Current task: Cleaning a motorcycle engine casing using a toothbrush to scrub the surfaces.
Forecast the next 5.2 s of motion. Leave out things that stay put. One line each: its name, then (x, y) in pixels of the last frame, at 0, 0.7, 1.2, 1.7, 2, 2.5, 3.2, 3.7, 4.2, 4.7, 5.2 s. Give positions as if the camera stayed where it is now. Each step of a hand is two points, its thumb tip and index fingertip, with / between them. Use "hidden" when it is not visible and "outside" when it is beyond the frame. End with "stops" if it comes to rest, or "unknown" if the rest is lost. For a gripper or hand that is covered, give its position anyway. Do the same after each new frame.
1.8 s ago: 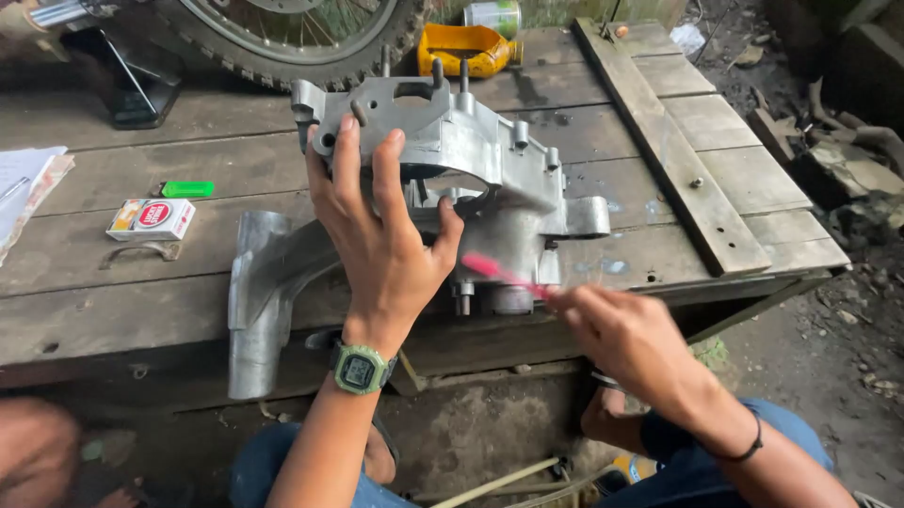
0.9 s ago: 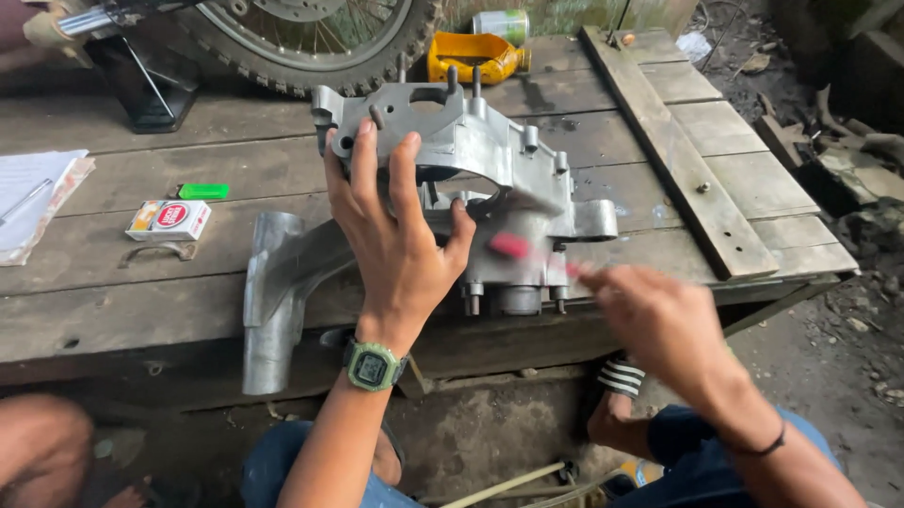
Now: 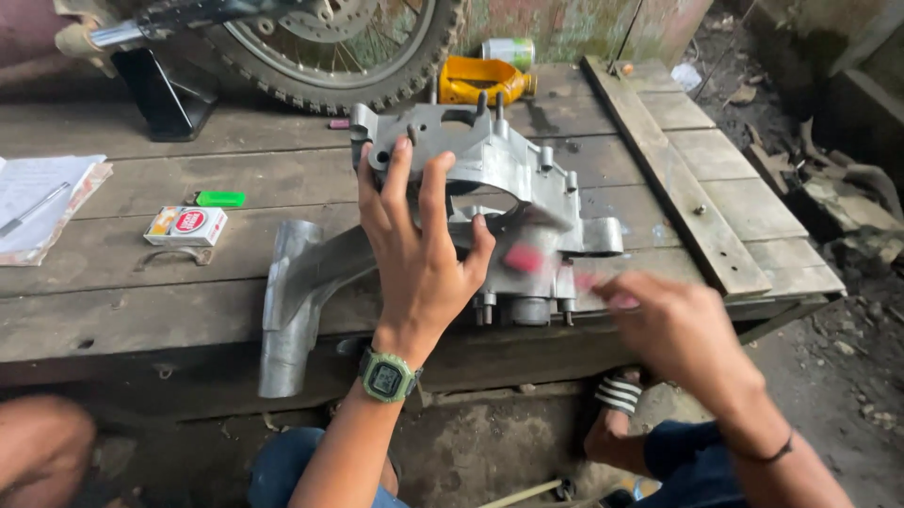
pink toothbrush: (562, 274) (580, 247) (562, 244) (544, 264) (556, 245) (552, 257) (555, 269) (557, 265) (562, 258) (571, 247) (568, 243)
right hand: (618, 301)/(596, 295) (637, 245)/(617, 246) (611, 217)/(594, 236) (566, 250)/(568, 250) (603, 217)/(589, 233) (606, 236)/(584, 242) (567, 259)/(578, 254) (580, 249)/(585, 247) (594, 232)/(593, 244) (605, 226)/(606, 235) (598, 219)/(599, 229)

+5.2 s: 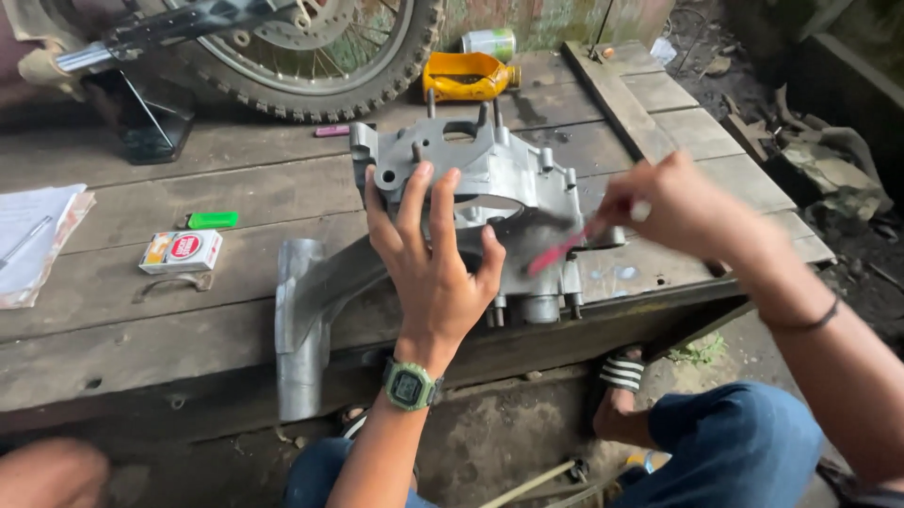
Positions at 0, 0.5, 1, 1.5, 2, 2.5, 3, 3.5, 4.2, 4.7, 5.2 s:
pink toothbrush: (573, 241) (581, 234) (575, 225) (563, 244) (560, 245) (562, 248) (560, 257) (561, 247) (543, 271) stops
right hand: (603, 216)/(604, 226) (603, 221)/(613, 218) (600, 209)/(608, 210) (592, 221)/(594, 234) (576, 232)/(589, 235) (591, 227)/(595, 237) (577, 237)/(591, 245) (582, 230)/(600, 235) (550, 263)/(565, 247) (559, 266)/(587, 253) (555, 266)/(583, 252)

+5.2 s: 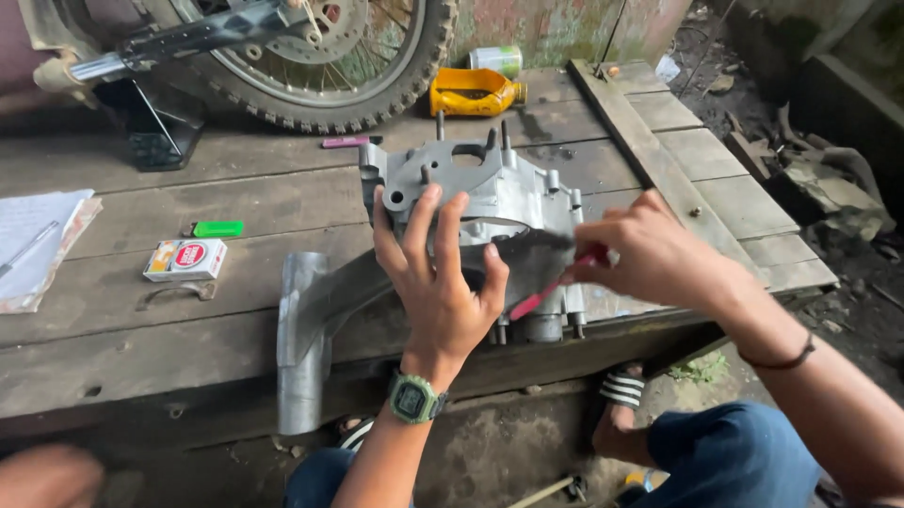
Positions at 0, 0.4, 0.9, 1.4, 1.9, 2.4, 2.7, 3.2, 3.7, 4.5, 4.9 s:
pink toothbrush: (554, 286) (582, 239) (579, 241) (569, 248) (558, 284) (552, 308) (554, 309) (549, 323) (553, 293) (550, 277) (560, 276)
left hand: (485, 243)/(462, 201) (485, 243)/(462, 199) (484, 244)/(461, 201) (482, 242)/(461, 199) (481, 240)/(460, 200) (482, 241)/(461, 200) (480, 241)/(460, 201) (470, 240)/(458, 204) (474, 244)/(459, 205) (446, 229)/(447, 195) (448, 226)/(463, 197)
right hand: (561, 284)/(589, 270) (590, 242)/(625, 234) (593, 237)/(609, 233) (612, 226)/(589, 233) (582, 274)/(575, 273) (613, 344)/(579, 306) (618, 367)/(579, 309) (592, 379)/(568, 327) (599, 354)/(571, 299) (583, 330)/(569, 289) (587, 320)/(579, 292)

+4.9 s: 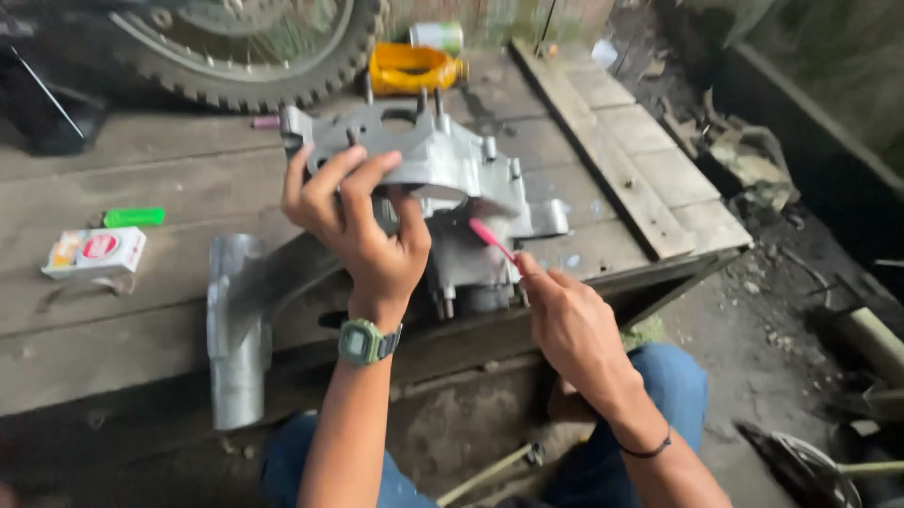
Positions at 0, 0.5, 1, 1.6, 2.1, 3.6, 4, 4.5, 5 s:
pink toothbrush: (501, 247) (522, 278) (513, 277) (518, 280) (497, 254) (505, 289) (528, 230) (514, 223) (512, 213)
silver metal engine casing: (415, 212) (420, 205) (420, 211) (432, 210) (431, 190) (431, 213) (432, 209) (428, 206) (433, 199)
left hand: (379, 194)/(393, 163) (388, 189)/(397, 163) (406, 187)/(404, 163) (404, 188)/(400, 158) (419, 174)/(403, 151) (399, 179)/(415, 149) (414, 186)/(414, 149) stops
right hand: (529, 289)/(520, 262) (556, 319)/(542, 293) (553, 320)/(534, 290) (547, 319)/(532, 286) (548, 305)/(520, 256) (561, 341)/(528, 294) (547, 227)/(559, 222) (560, 234)/(555, 220) (533, 210)/(545, 201)

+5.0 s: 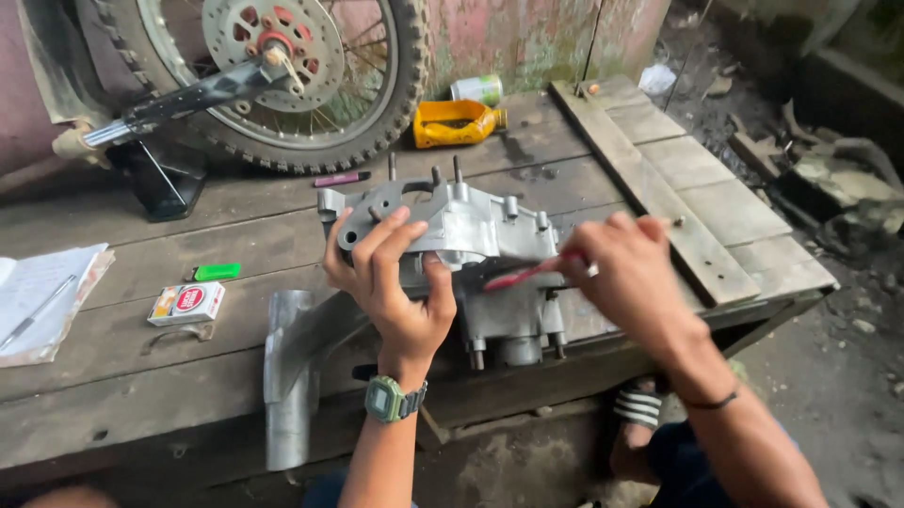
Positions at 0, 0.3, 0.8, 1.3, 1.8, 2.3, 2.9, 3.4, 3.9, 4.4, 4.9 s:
pink toothbrush: (534, 271) (527, 274) (522, 276) (525, 283) (551, 269) (522, 281) (545, 282) (523, 324) (540, 288) (516, 329) (522, 321)
silver metal engine casing: (444, 270) (439, 272) (428, 275) (430, 279) (432, 270) (432, 273) (434, 277) stops
right hand: (555, 267)/(566, 258) (545, 265)/(566, 259) (534, 274)/(560, 260) (541, 279)/(568, 269) (574, 264)/(593, 262) (537, 280)/(558, 270) (567, 279)/(588, 277) (547, 321)/(555, 315) (562, 286)/(574, 273) (532, 326)/(548, 310) (545, 315)/(558, 305)

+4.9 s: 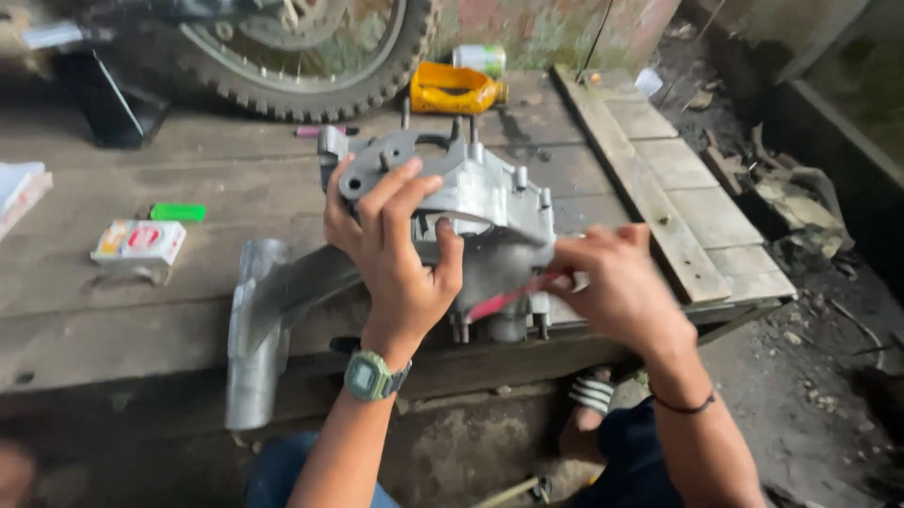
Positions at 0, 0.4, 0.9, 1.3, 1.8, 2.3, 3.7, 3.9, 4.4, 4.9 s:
pink toothbrush: (514, 295) (543, 264) (535, 271) (538, 263) (544, 261) (515, 284) (538, 274) (530, 273) (522, 293) (553, 270)
silver metal engine casing: (434, 238) (437, 234) (438, 232) (432, 235) (438, 236) (437, 231) (443, 232) (447, 233) (446, 233) (452, 228)
left hand: (438, 215)/(440, 184) (440, 215)/(438, 187) (432, 215)/(435, 184) (428, 216)/(434, 185) (420, 211)/(433, 182) (424, 203)/(452, 179) (431, 207)/(432, 187) stops
right hand: (538, 291)/(553, 283) (596, 252)/(590, 253) (571, 258)/(571, 260) (574, 254)/(576, 263) (559, 264)/(586, 254) (546, 279)/(551, 279) (551, 281)/(575, 273) (551, 277)/(568, 273) (543, 295)/(561, 291) (566, 274)/(592, 269)

